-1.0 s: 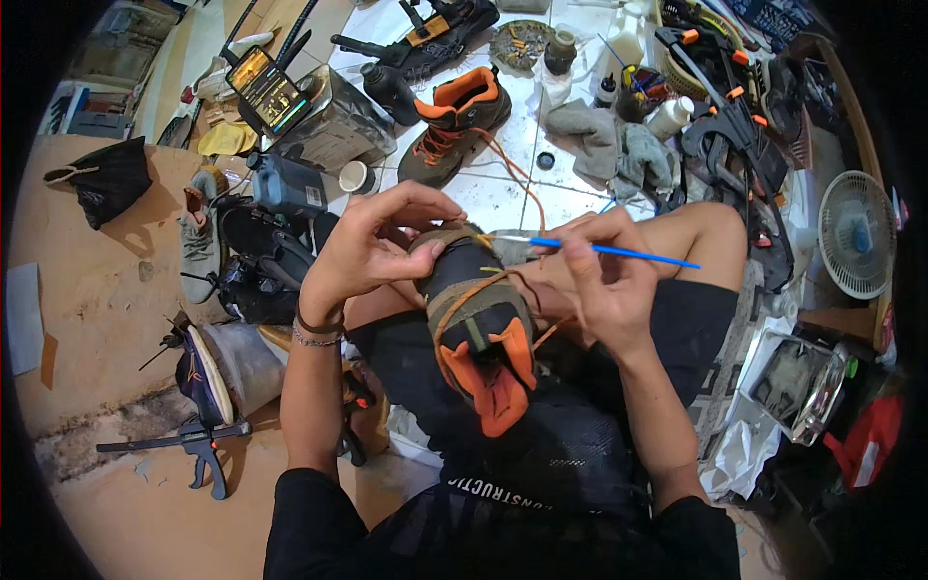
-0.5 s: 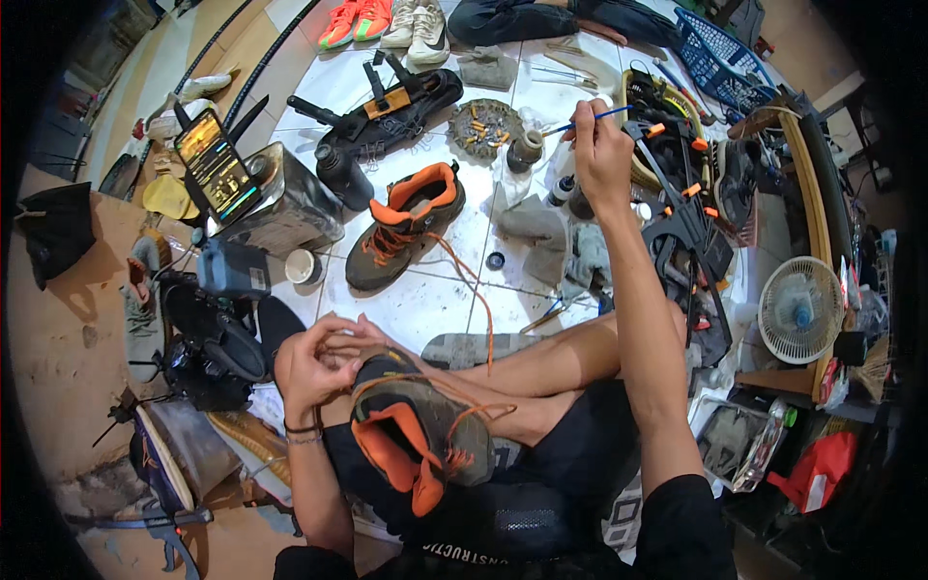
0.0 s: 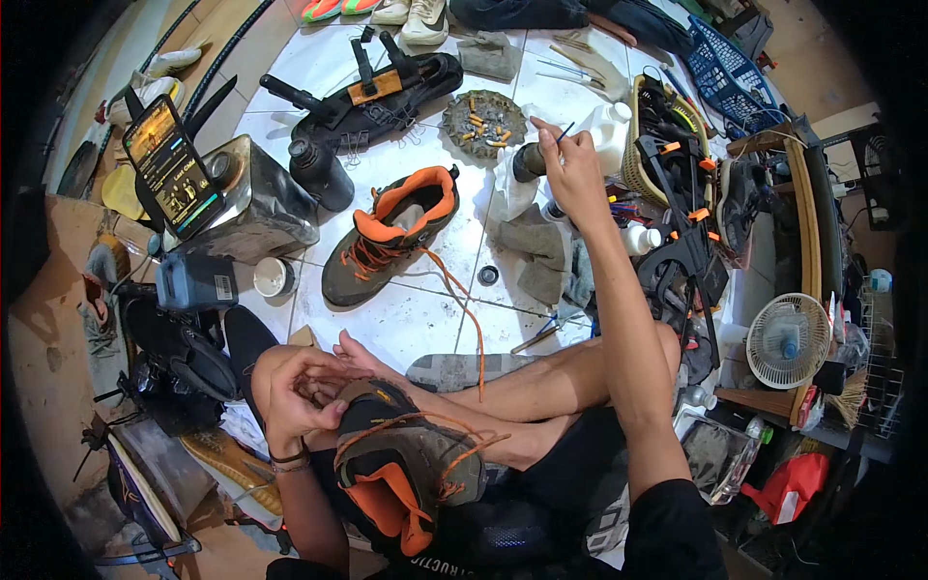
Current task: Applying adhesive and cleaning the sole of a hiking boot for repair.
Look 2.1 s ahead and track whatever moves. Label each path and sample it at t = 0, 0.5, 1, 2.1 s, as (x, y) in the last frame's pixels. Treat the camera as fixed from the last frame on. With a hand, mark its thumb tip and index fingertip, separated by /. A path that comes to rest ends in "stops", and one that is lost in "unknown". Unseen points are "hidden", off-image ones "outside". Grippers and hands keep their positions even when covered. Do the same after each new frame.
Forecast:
blue-handled glue brush: (560, 138) (683, 172) (455, 376) (436, 407)
left hand: (349, 400)/(336, 362) (351, 407)/(346, 382) (359, 405)/(351, 374) (361, 396)/(369, 384)
right hand: (548, 133)/(540, 125) (741, 175)/(683, 163) (437, 381)/(442, 373) (402, 409)/(411, 400)

